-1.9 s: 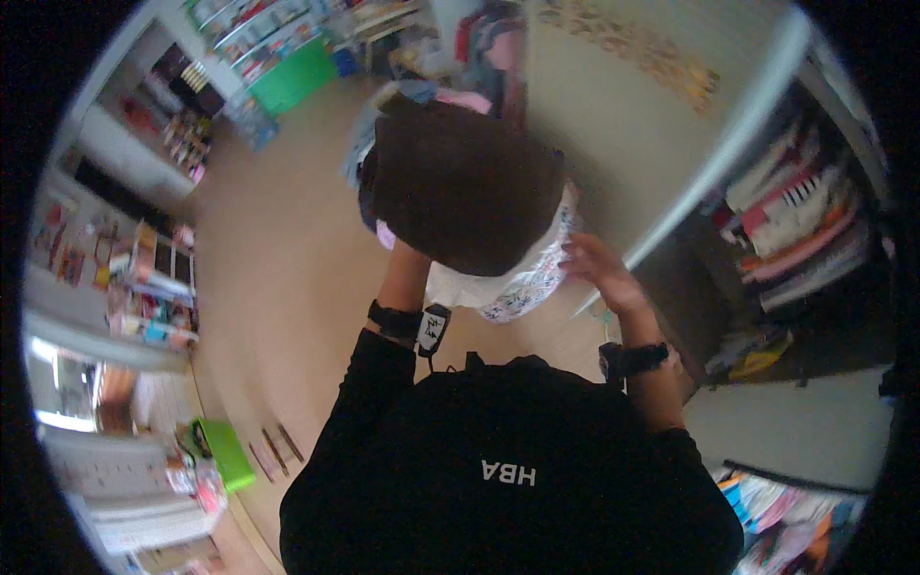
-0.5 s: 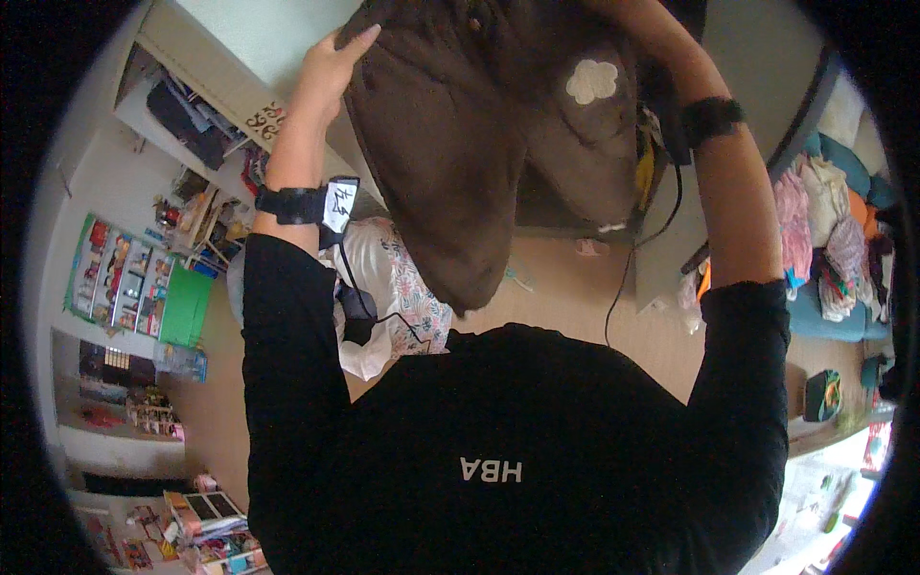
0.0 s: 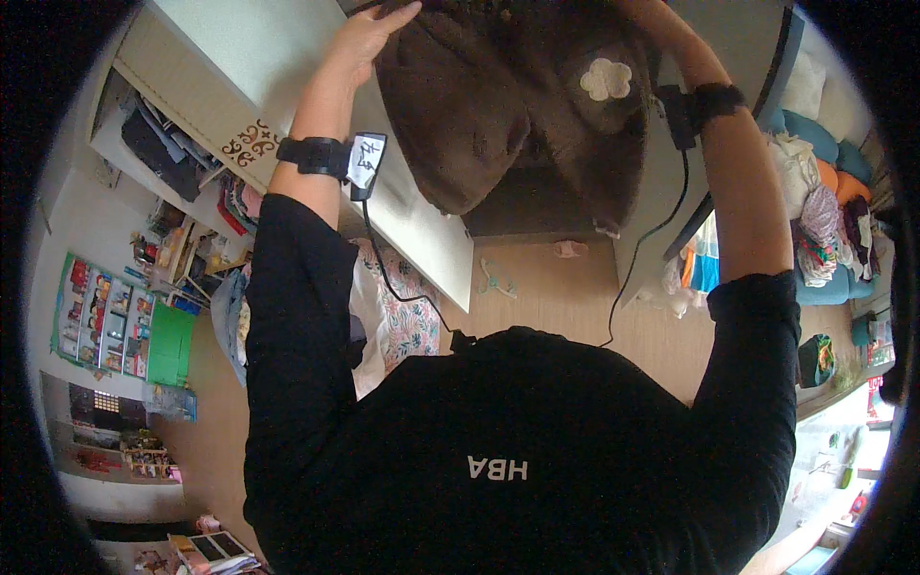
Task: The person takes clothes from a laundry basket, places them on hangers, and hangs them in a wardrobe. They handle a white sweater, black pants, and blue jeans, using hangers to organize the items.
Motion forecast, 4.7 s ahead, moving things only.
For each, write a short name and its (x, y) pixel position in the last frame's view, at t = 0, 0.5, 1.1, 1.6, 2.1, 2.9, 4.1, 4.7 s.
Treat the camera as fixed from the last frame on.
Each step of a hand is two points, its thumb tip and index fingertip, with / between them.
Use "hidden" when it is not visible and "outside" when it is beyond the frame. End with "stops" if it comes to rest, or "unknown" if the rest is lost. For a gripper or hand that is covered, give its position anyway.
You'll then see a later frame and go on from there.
brown pants with cloud patch: (517, 101) (555, 121) (581, 122) (578, 209) (585, 274) hidden (617, 274) (608, 199)
light blue wire hanger: hidden hidden hidden hidden hidden hidden (757, 157) (772, 180)
left hand: (410, 10)/(406, 11) (493, 16)/(477, 25) (497, 55)/(478, 41) (540, 188)/(535, 172) (539, 234)/(547, 229) (570, 274)/(560, 278) (588, 261)/(583, 255) (590, 128)/(590, 123)
right hand: outside (634, 46)/(633, 42) (641, 45)/(643, 42) (598, 168)/(601, 155) (622, 268)/(621, 258) (716, 162)/(712, 163) (756, 158)/(747, 154) (781, 215)/(779, 198)

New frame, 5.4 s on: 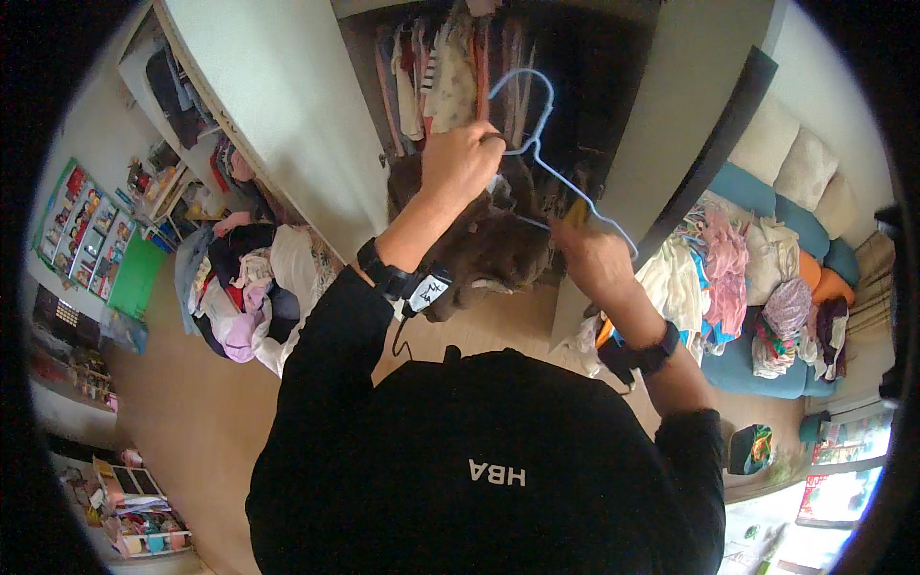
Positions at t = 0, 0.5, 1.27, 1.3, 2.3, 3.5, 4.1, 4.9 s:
brown pants with cloud patch: (486, 244) (497, 225) (454, 233) (453, 235) (474, 245) (464, 223) (579, 210) (582, 108)
light blue wire hanger: (535, 172) (520, 125) (474, 94) (474, 95) (463, 140) (490, 98) (601, 108) (617, 64)
left hand: (492, 142)/(492, 138) (498, 109)/(485, 100) (425, 70)/(413, 79) (423, 77)/(412, 85) (440, 119)/(424, 133) (373, 134)/(370, 139) (361, 248)/(367, 248) (383, 221)/(385, 227)
right hand: (573, 244)/(560, 226) (586, 237)/(577, 211) (522, 258)/(539, 238) (522, 257)/(539, 236) (522, 172)/(531, 161) (559, 162)/(561, 147) (632, 172)/(629, 168) (603, 94)/(625, 103)

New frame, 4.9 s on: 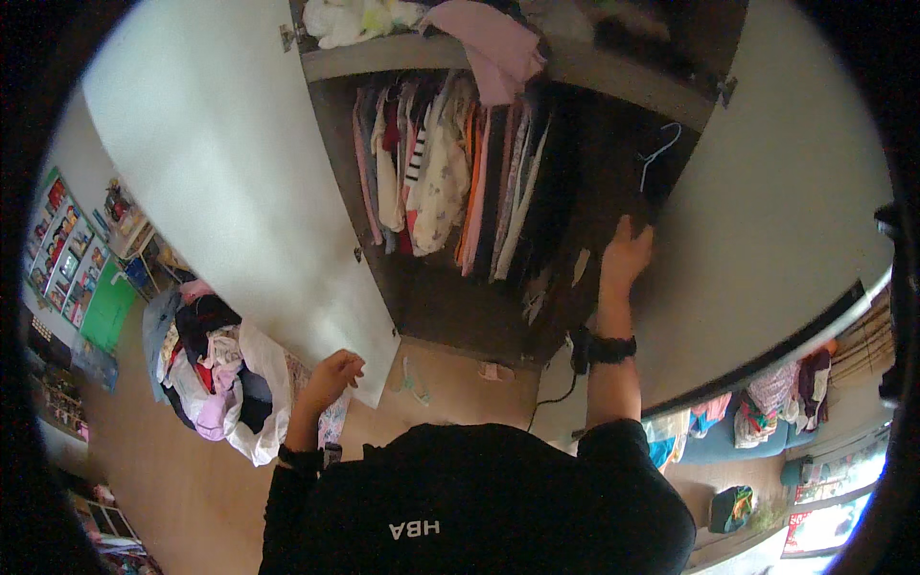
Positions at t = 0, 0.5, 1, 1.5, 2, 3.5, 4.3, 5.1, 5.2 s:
brown pants with cloud patch: (597, 230) (576, 178) hidden hidden hidden hidden hidden hidden hidden
dark gray jeans: (254, 400) (254, 400) (254, 400) (254, 400) (254, 400) (264, 422) (154, 391) (175, 377) (188, 374)
left hand: (360, 363)/(362, 366) (351, 369)/(353, 371) (346, 386)/(349, 390) (314, 426)/(316, 430) (247, 515)/(250, 514) (237, 504)/(243, 506) (183, 427)/(199, 425) (142, 342)/(169, 329) (147, 333)/(181, 317)
right hand: (625, 217)/(646, 224) (600, 124)/(609, 124) (573, 130)/(573, 129) (538, 213)/(538, 208) (437, 425)/(440, 423) (296, 434)/(299, 423) (199, 395)/(202, 386) (194, 371)/(206, 344) (195, 382)/(216, 346)

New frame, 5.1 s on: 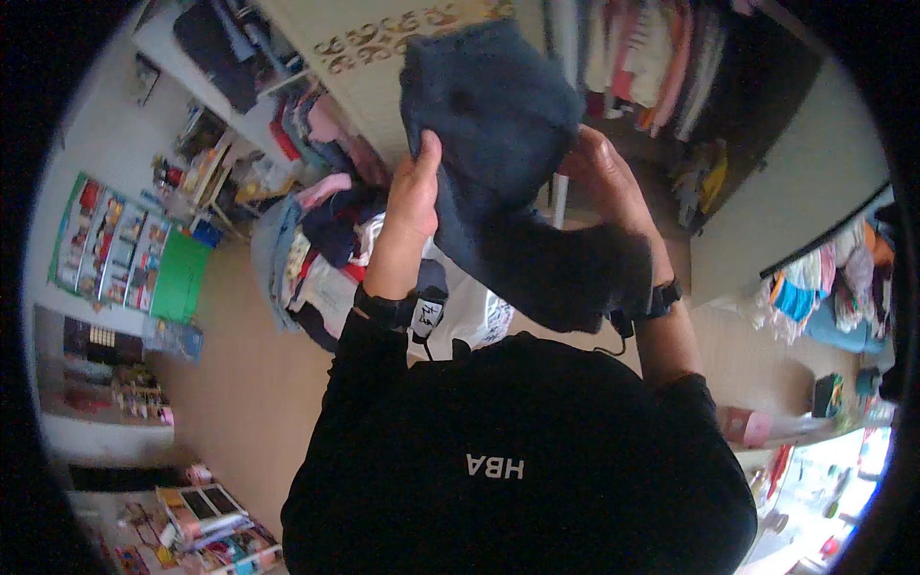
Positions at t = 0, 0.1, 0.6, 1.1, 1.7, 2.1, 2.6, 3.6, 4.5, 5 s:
dark gray jeans: (496, 180) (540, 165) (762, 205) (774, 205) (792, 241) (829, 288) (859, 339) (858, 315) (846, 267) (825, 267)
left hand: (427, 132)/(448, 132) (476, 100)/(494, 105) (747, 160)/(714, 115) (738, 89)/(727, 85) (787, 111)/(781, 87) (849, 179)/(843, 166) (876, 263)/(873, 253) (829, 301)/(828, 294) (826, 254)/(825, 246) (815, 252)/(811, 246)
right hand: (594, 141)/(564, 127) (636, 141)/(610, 119) (735, 162)/(746, 138) (815, 180)/(820, 171) (863, 247)/(862, 244) (882, 293)/(880, 294) (879, 337)/(878, 329) (846, 319)/(847, 321) (836, 266)/(830, 266) (823, 234)/(822, 236)

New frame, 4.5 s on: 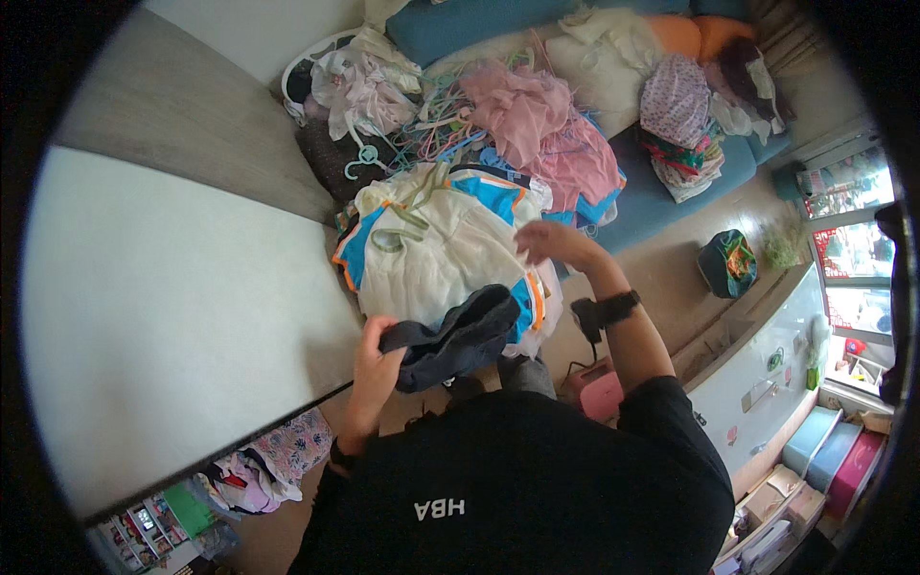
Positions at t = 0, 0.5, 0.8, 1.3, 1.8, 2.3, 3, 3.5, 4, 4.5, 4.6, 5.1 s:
dark gray jeans: (453, 341) (434, 343) (430, 343) (425, 341) (432, 371) (439, 378) (459, 325) (461, 319) (461, 333) (460, 382) (462, 392) (451, 423)
pink tulle dress: (517, 106) (517, 101) (505, 100) (507, 100) (511, 106) (515, 119) (459, 105) (457, 120) stops
pink wire hanger: hidden hidden hidden hidden hidden hidden (565, 71) (565, 71) (555, 61) (508, 92) (488, 112) (432, 143)
green plastic hanger: hidden hidden hidden hidden hidden hidden (523, 81) (523, 81) (523, 81) (510, 65) (483, 82) (409, 150)
left hand: (401, 344)/(397, 325) (380, 357)/(374, 347) (377, 357)/(370, 348) (378, 356)/(372, 349) (387, 385)/(381, 369) (387, 387)/(381, 375) (403, 333)/(395, 318) (413, 328)/(405, 314) (412, 343)/(402, 335) (410, 402)/(396, 392) (413, 415)/(399, 404) (414, 446)/(397, 434)
right hand: (526, 244)/(520, 244) (546, 128)/(552, 129) (522, 90)/(530, 82) (518, 100)/(521, 93) (496, 138)/(496, 136) (459, 142)/(460, 144) (446, 87)/(453, 89) (514, 118)/(524, 111) (553, 111)/(551, 113) (525, 117)/(520, 115) (506, 132)/(498, 129) (439, 120)/(439, 121)

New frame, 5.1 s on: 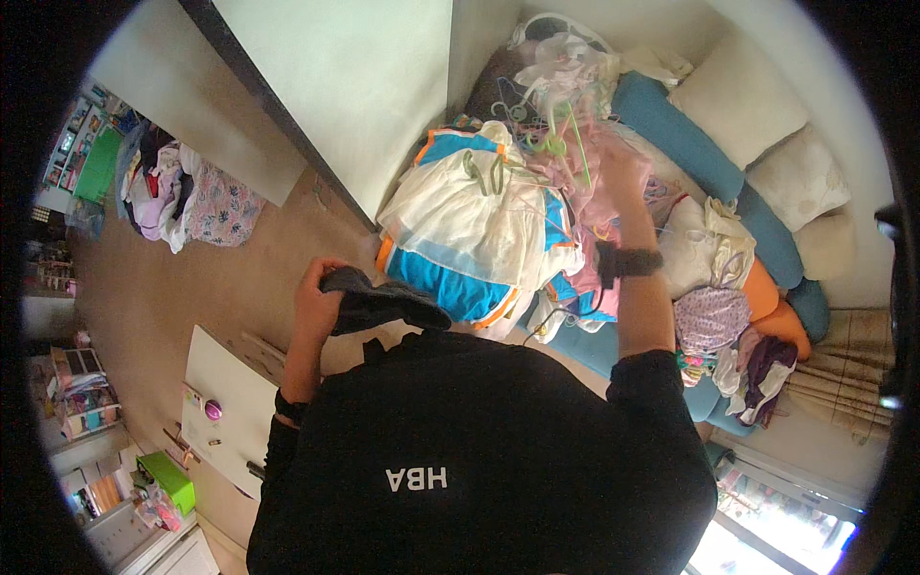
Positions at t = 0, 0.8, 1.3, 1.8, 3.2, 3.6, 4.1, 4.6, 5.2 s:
dark gray jeans: (381, 303) (366, 296) (319, 282) (276, 326) (224, 343) (194, 293) (175, 222) (179, 171) (200, 187)
pink wire hanger: (592, 151) (588, 167) (313, 317) (205, 351) (146, 332) (122, 265) (126, 172) (124, 144) (168, 117)
green plastic hanger: (553, 141) (522, 105) (522, 105) (522, 105) (522, 105) (522, 105) (522, 105) hidden hidden
left hand: (339, 287)/(340, 265) (316, 266)/(314, 245) (269, 239)/(265, 223) (220, 267)/(210, 251) (152, 298)/(152, 280) (139, 286)/(135, 273) (133, 212)/(129, 208) (160, 166)/(164, 160) (222, 144)/(224, 128)
right hand: (597, 149)/(594, 150) (608, 183)/(596, 184) (478, 263)/(461, 261) (333, 255)/(332, 265) (194, 280)/(199, 264) (177, 209)/(183, 200) (171, 150)/(177, 143) (174, 116)/(185, 111) (237, 105)/(247, 107)

